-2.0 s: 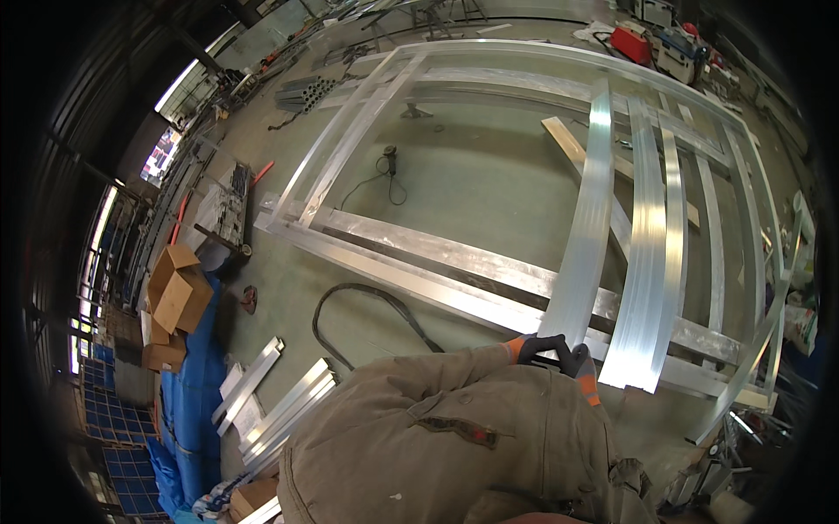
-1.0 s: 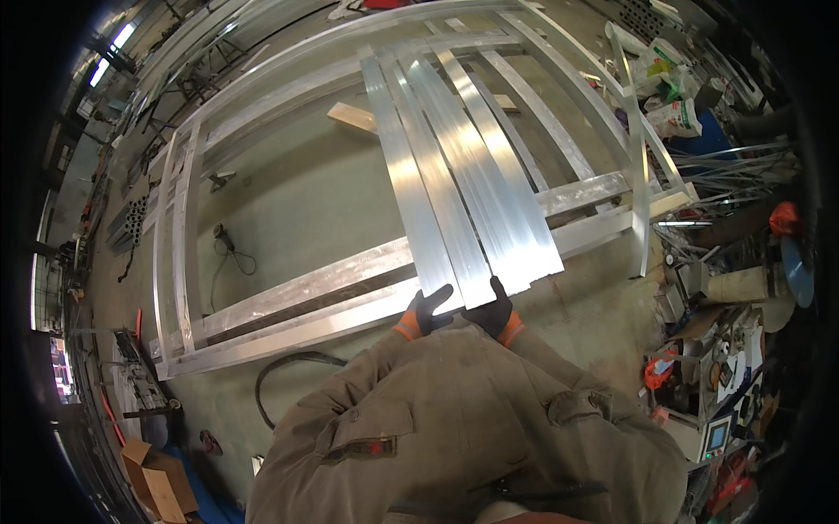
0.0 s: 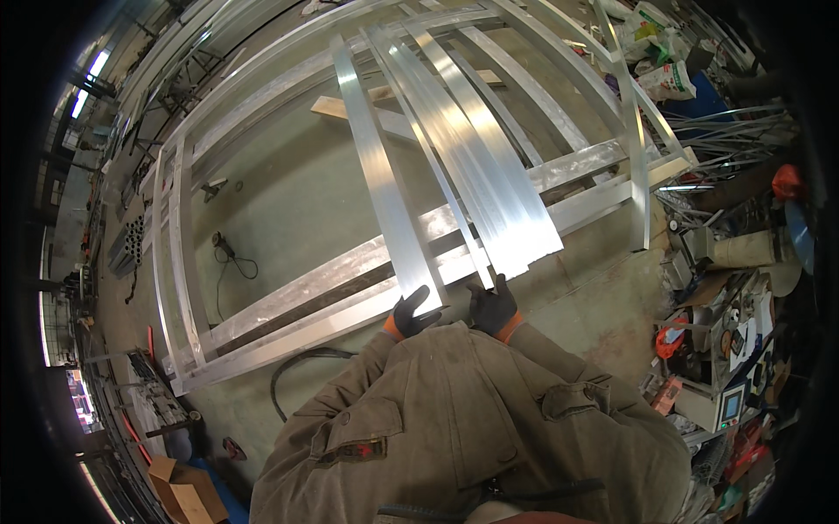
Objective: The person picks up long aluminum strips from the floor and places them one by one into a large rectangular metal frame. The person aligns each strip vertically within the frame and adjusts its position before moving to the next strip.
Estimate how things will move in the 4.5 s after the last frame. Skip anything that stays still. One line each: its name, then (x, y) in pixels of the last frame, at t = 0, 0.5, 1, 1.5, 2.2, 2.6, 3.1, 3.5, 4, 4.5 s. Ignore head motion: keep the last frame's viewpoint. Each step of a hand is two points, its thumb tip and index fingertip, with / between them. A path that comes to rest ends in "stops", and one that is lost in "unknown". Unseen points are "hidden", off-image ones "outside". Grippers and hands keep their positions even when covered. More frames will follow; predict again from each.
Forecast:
long aluminum strip: (378, 177) (369, 175) (367, 180) (361, 189) (378, 180) (373, 179) (352, 188) (361, 187) (348, 186) (348, 192)
long aluminum strip: (431, 160) (377, 177) (375, 179) (378, 171) (382, 170) (382, 170) (382, 170) (382, 170) (382, 170) (403, 171)
left hand: (419, 290)/(427, 288) (418, 289)/(431, 289) (426, 302)/(426, 286) (380, 293)/(408, 289) (439, 313)/(434, 285) (434, 303)/(432, 282) (370, 287)/(404, 277) (407, 282)/(426, 281) (372, 275)/(405, 271) (390, 284)/(412, 273)
right hand: (497, 279)/(471, 281) (450, 313)/(444, 306) (431, 302)/(432, 296) (446, 317)/(437, 310) (434, 304)/(440, 290) (435, 310)/(431, 290) (461, 273)/(431, 275) (418, 296)/(423, 295) (439, 282)/(429, 283) (462, 256)/(443, 260)

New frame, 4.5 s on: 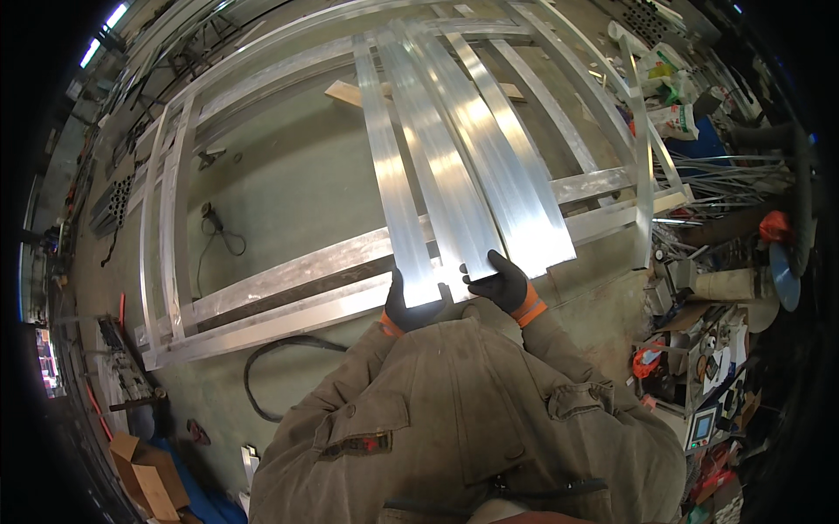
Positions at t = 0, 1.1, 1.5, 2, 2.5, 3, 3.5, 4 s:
left hand: (415, 271)/(437, 263) (416, 290)/(428, 304) (397, 303)/(409, 313) (373, 383)/(380, 394) (412, 435)/(429, 432) (368, 447)/(383, 446) (353, 468)/(362, 460) (359, 468)/(362, 454)
right hand: (493, 252)/(469, 253) (569, 234)/(548, 232) (570, 240)/(558, 242) (476, 210)/(472, 206) (306, 400)/(296, 391) (272, 439)/(268, 431) (295, 452)/(294, 441) (319, 452)/(316, 443)

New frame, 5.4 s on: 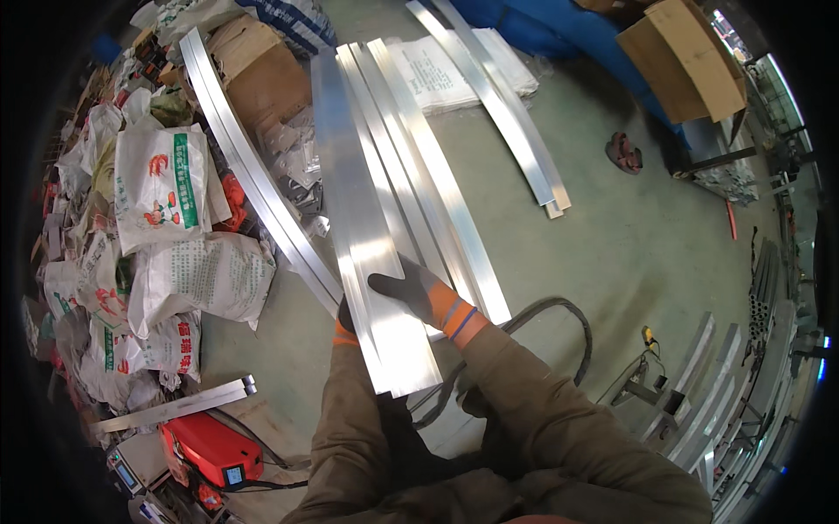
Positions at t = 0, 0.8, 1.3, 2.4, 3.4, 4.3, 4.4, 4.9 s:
long aluminum strip: (361, 236) (442, 321) (564, 517) hidden outside outside outside outside
left hand: (347, 275)/(377, 265) (430, 391)/(435, 356) (473, 471)/(484, 406) unknown
right hand: (371, 277)/(372, 255) (532, 422)/(510, 403) outside unknown

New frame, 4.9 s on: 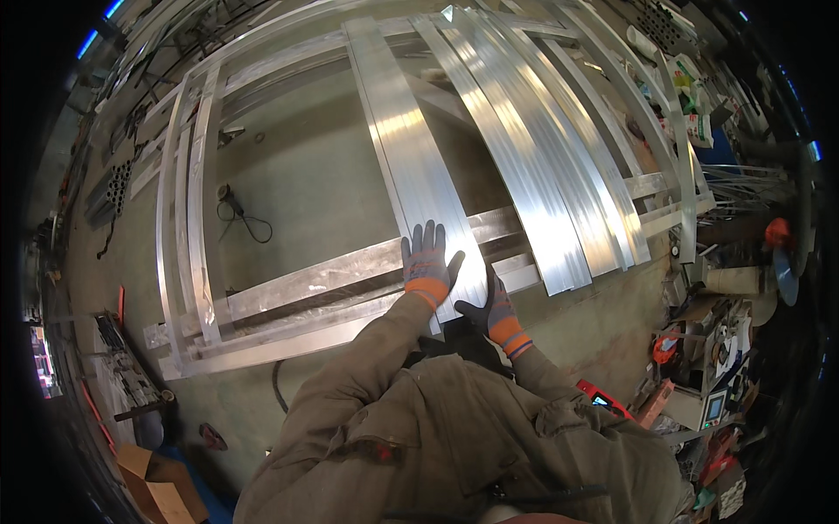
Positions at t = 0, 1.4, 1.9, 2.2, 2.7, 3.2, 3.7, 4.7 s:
long aluminum strip: (414, 164) (467, 161) (458, 174) (453, 174) (461, 167) (456, 161) (455, 162) (275, 224)
left hand: (459, 253)/(437, 223) (444, 260)/(424, 237) (461, 280)/(442, 256) (462, 282)/(444, 257) (471, 272)/(457, 255) (488, 270)/(463, 261) (491, 256)/(469, 245) (312, 303)/(310, 300)
right hand: (456, 306)/(488, 265) (481, 324)/(493, 295) (492, 299)/(500, 284) (498, 298)/(501, 291) (476, 305)/(500, 266) (476, 299)/(499, 262) (487, 289)/(495, 265) (490, 305)/(510, 272)

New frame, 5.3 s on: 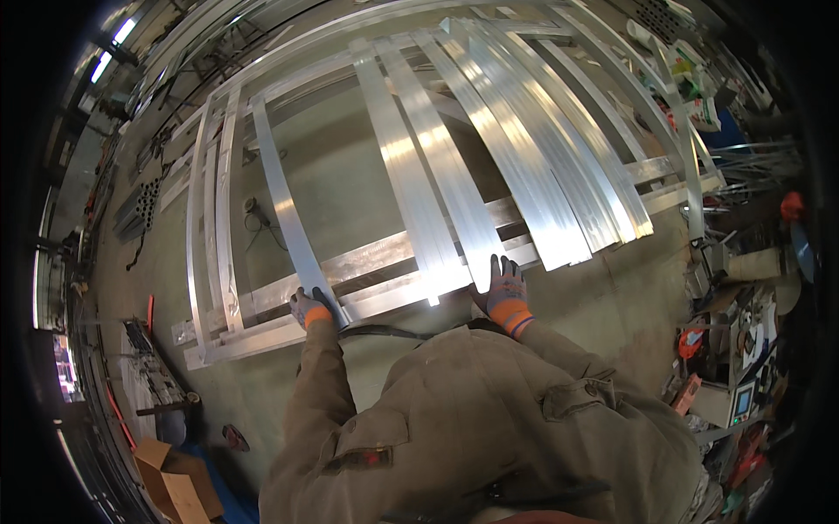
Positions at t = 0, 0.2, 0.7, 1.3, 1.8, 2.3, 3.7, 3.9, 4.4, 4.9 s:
long aluminum strip: (443, 157) (449, 154) (465, 156) (470, 161) (466, 153) stops
left hand: (317, 289)/(303, 288) (369, 266)/(352, 254) (460, 275)/(441, 245) unknown
right hand: (477, 288)/(498, 254) (496, 274)/(513, 250) (514, 279)/(508, 293) (483, 299)/(487, 302) (480, 300)/(474, 290) (447, 294)/(454, 292) (452, 288)/(447, 284) (452, 284)/(445, 278) (467, 269)/(445, 275) (468, 288)/(468, 279)

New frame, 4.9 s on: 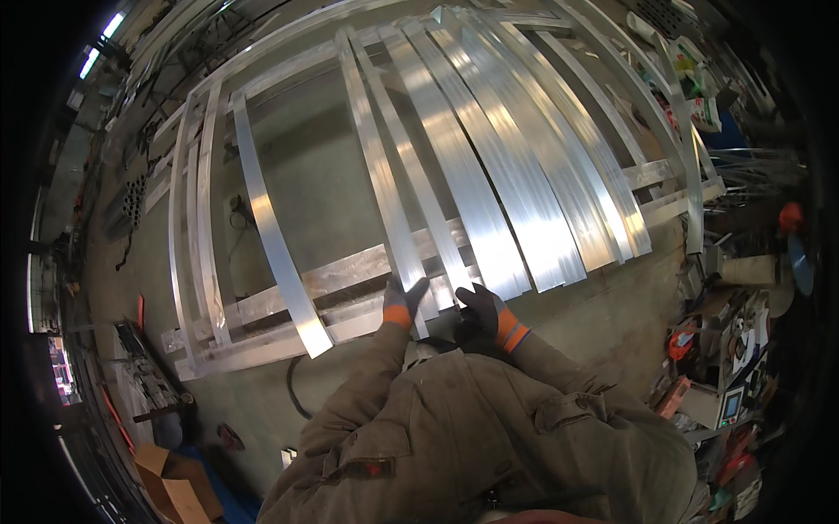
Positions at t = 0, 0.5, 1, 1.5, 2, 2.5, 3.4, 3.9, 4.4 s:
long aluminum strip: (380, 181) (356, 188) stops
narrow aluminum strip: (412, 168) (405, 174) (410, 172) (410, 170) (403, 189) (411, 177) (420, 168) (417, 176) (413, 180)
left hand: (424, 279)/(408, 271) (444, 270)/(445, 273) (451, 268)/(452, 275) (447, 266)/(448, 270) (428, 259)/(447, 261) (462, 263)/(451, 271) (463, 269)/(452, 269) (450, 266)/(453, 269) (457, 279)/(449, 268)
right hand: (456, 308)/(456, 297) (442, 298)/(455, 276) (456, 292)/(454, 275) (467, 284)/(454, 276) (472, 293)/(457, 277) (453, 293)/(456, 283) (471, 300)/(469, 312) (473, 318)/(474, 308) (477, 303)/(478, 298)

